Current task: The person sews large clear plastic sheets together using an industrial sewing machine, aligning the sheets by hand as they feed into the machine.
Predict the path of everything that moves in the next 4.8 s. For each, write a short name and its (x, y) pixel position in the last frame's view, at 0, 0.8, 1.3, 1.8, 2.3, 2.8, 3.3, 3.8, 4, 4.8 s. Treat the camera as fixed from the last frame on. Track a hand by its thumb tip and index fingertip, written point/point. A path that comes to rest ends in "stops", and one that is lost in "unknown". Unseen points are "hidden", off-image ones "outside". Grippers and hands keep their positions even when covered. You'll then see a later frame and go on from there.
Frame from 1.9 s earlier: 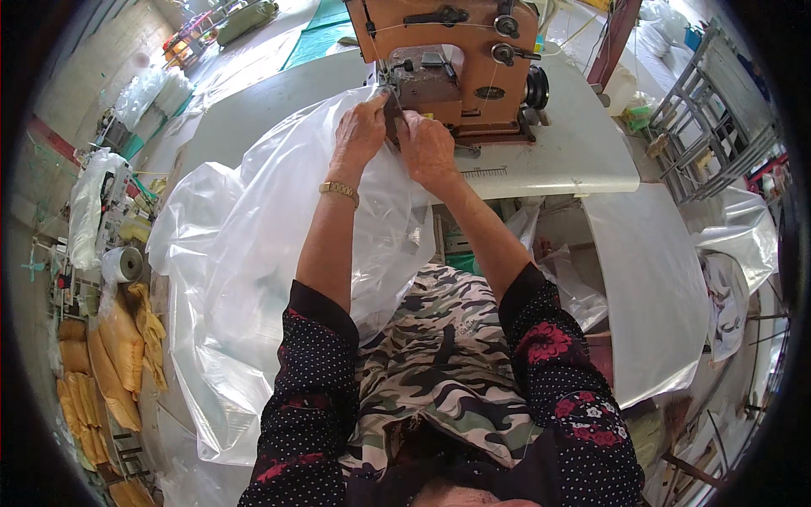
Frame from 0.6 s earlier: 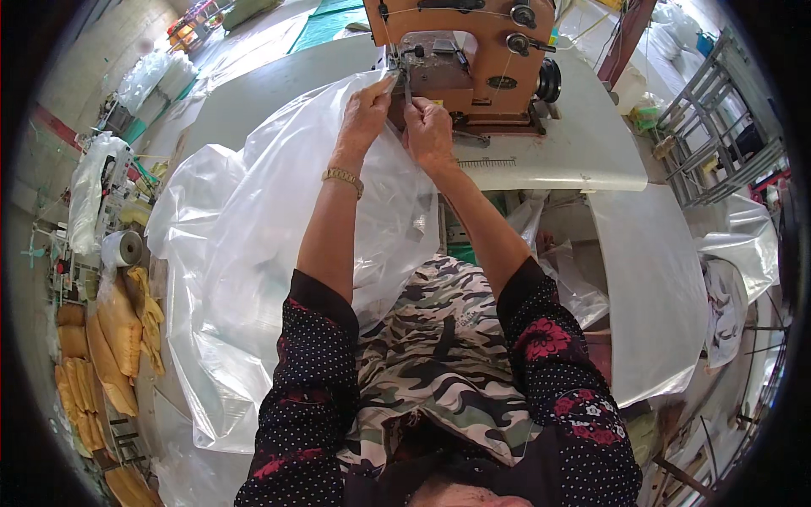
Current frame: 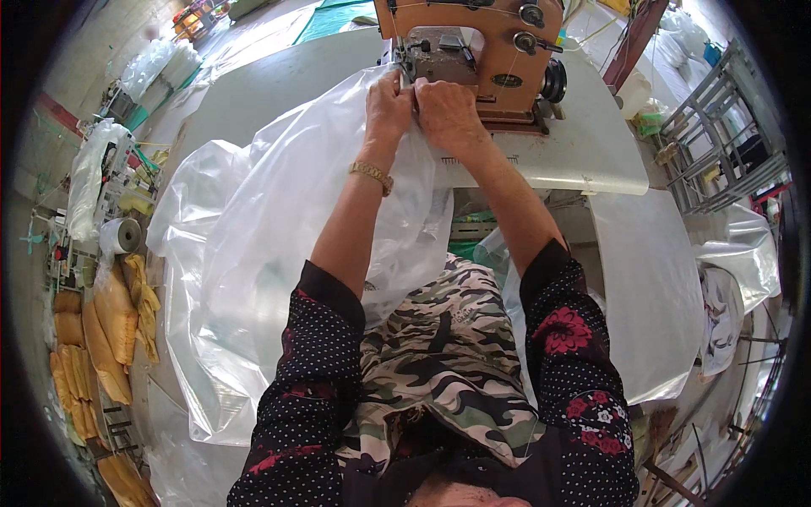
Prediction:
right hand: (420, 99)/(424, 97) (422, 100)/(427, 90) (420, 99)/(426, 94) (412, 100)/(418, 97) (428, 104)/(431, 89) (425, 104)/(423, 83) stops

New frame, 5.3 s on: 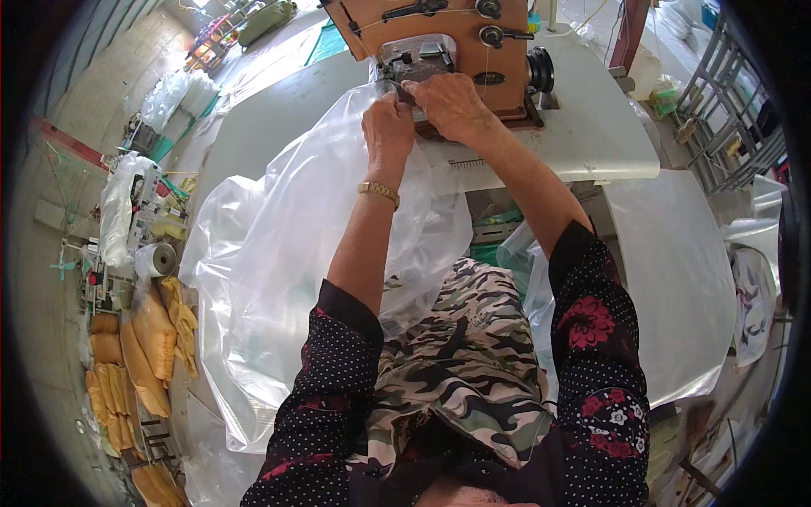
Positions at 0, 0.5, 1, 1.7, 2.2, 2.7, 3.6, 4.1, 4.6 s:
large clear plastic sheet: (304, 247) (302, 246) (297, 243) (300, 248) (298, 250) (298, 250) (299, 250) (299, 251) (298, 266)
left hand: (401, 102)/(399, 104) (399, 106)/(393, 94) (404, 113)/(402, 108) (405, 108)/(400, 98) (403, 122)/(401, 115) (399, 119)/(395, 115) (390, 106)/(387, 113) (389, 109)/(385, 110) (391, 269)/(370, 242)
right hand: (421, 99)/(415, 91) (439, 84)/(441, 72) (380, 62)/(388, 43) outside (408, 119)/(393, 100) (407, 116)/(391, 96) (400, 108)/(388, 97) (398, 107)/(390, 96) (432, 217)/(446, 191)

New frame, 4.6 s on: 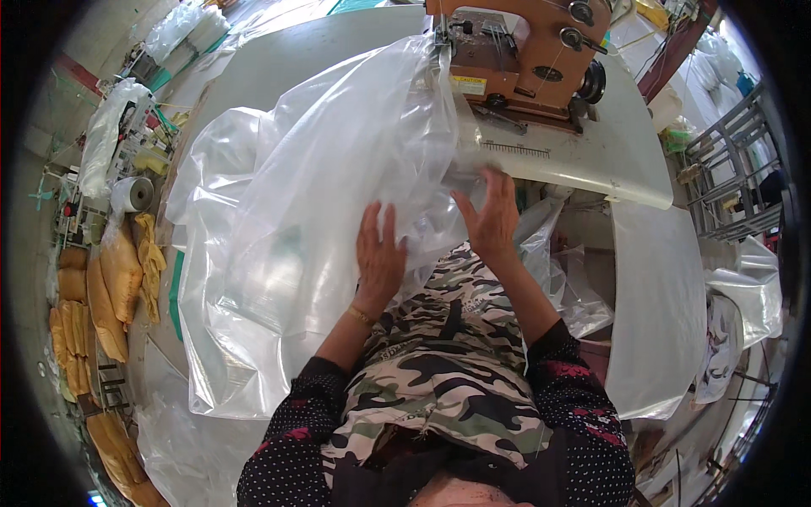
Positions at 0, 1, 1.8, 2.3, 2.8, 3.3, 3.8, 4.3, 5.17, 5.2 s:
large clear plastic sheet: (304, 215) (292, 220) (297, 212) (297, 228) (296, 233) (302, 229) (289, 179) (268, 211) (276, 240) (276, 239)
left hand: (402, 236)/(389, 204) (323, 293)/(316, 288) (336, 240)/(336, 225) (404, 249)/(402, 242) (412, 253)/(413, 250) (407, 255)/(407, 254) (362, 232)/(360, 230) (382, 246)/(380, 242) (393, 250)/(386, 232) (395, 243)/(385, 223)
right hand: (458, 191)/(480, 169) (417, 245)/(424, 218) (370, 339)/(370, 348) (487, 205)/(499, 198) (438, 275)/(448, 274) (406, 316)/(417, 309) (332, 253)/(341, 222) (356, 243)/(349, 232) (412, 216)/(407, 211) (411, 215)/(407, 211)

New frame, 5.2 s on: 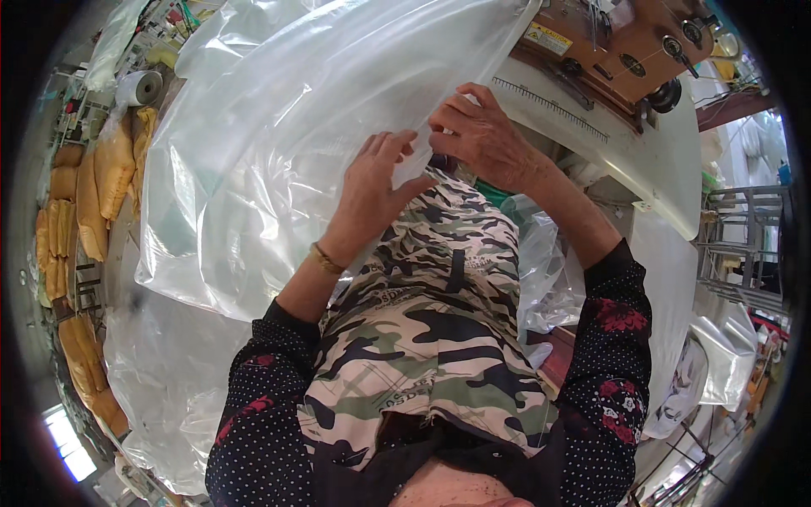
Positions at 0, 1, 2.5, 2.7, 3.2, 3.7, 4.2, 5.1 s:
large clear plastic sheet: (285, 139) (274, 158) (281, 205) (287, 203) (276, 168) (281, 169) (282, 172) (323, 110)
crumpled heap of clear plastic: (169, 387) (169, 387) (175, 381) (146, 370) stops
left hand: (422, 174)/(416, 149) (360, 122)/(351, 127) (251, 414)/(246, 416) (282, 363)/(274, 358) (417, 173)/(404, 147) (426, 162)/(414, 137) (431, 172)/(429, 135) (411, 157)/(430, 128)
right hand: (449, 148)/(445, 142) (462, 149)/(450, 143) (436, 114)/(428, 109) (432, 117)/(424, 111) (444, 140)/(434, 131) (443, 147)/(434, 136) (450, 131)/(449, 121) (444, 128)/(452, 119)

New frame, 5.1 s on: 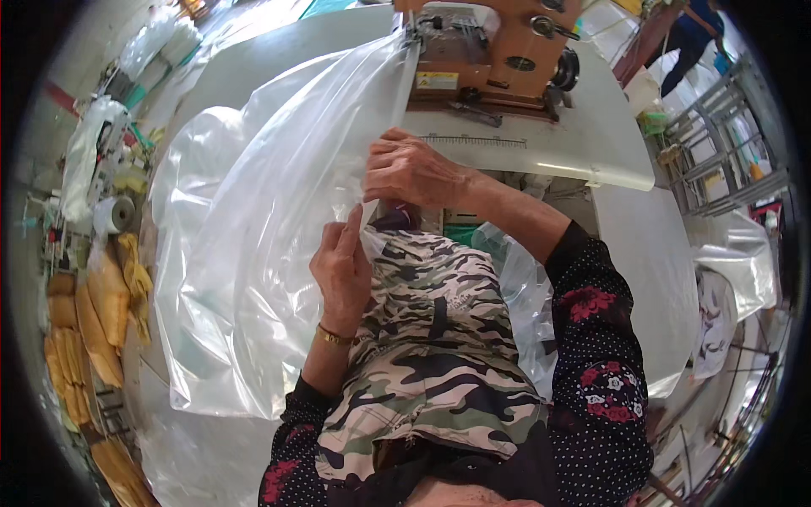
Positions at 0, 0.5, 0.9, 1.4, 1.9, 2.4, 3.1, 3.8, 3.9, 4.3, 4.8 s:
large clear plastic sheet: (272, 222) (262, 212) (270, 217) (280, 214) (280, 206) (279, 180) (283, 179) (275, 237) (280, 229) (246, 219) (260, 219)
left hand: (356, 236)/(361, 207) (356, 216)/(356, 200) (355, 220)/(358, 204) (395, 231)/(402, 208) (396, 218)/(405, 199) (399, 137)/(405, 124) (382, 221)/(374, 202) (345, 268)/(331, 250) (338, 280)/(324, 263) (198, 286)/(178, 274) (238, 249)/(234, 242)
right hand: (373, 203)/(377, 192) (374, 172)/(387, 149) (386, 123)/(394, 102) (399, 89)/(418, 88) (402, 80)/(414, 97) (400, 79)/(411, 92) (389, 187)/(408, 156) (390, 231)/(396, 210) (397, 211)/(404, 195) (333, 261)/(321, 252) (394, 204)/(357, 207)

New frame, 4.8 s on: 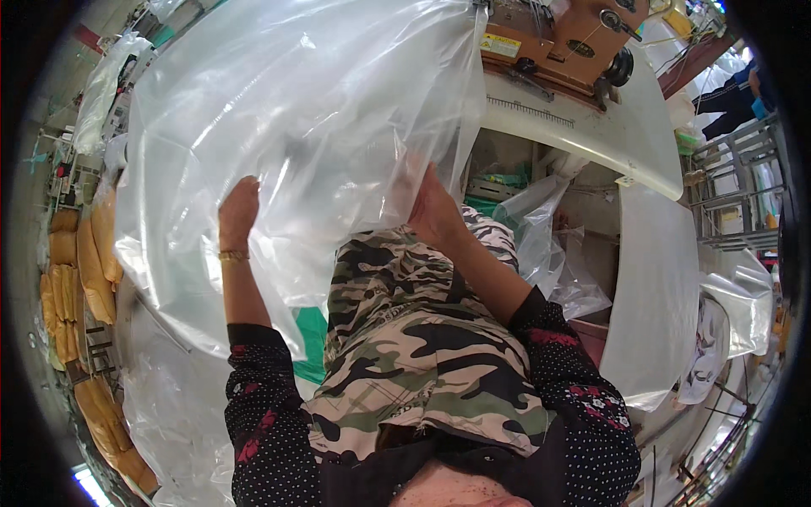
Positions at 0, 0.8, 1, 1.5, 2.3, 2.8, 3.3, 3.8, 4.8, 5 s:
large clear plastic sheet: (291, 152) (306, 166) (318, 166) (314, 173) (298, 174) (304, 131) (292, 151) (292, 176) (292, 150) (307, 131)
left hand: (260, 182)/(256, 175) (275, 260)/(278, 257) (310, 240)/(306, 230) (397, 224)/(393, 217) (406, 214)/(403, 209) (344, 173)/(348, 162) (386, 213)/(390, 208) (394, 203)/(394, 202) (397, 190)/(407, 160) (406, 188)/(417, 165)
right hand: (438, 157)/(397, 154) (402, 211)/(388, 217) (402, 234)/(399, 240) (446, 231)/(455, 220) (401, 253)/(406, 244) (382, 144)/(389, 135) (357, 203)/(353, 201) (425, 162)/(414, 157) (415, 148)/(428, 133) (427, 137)/(439, 123)

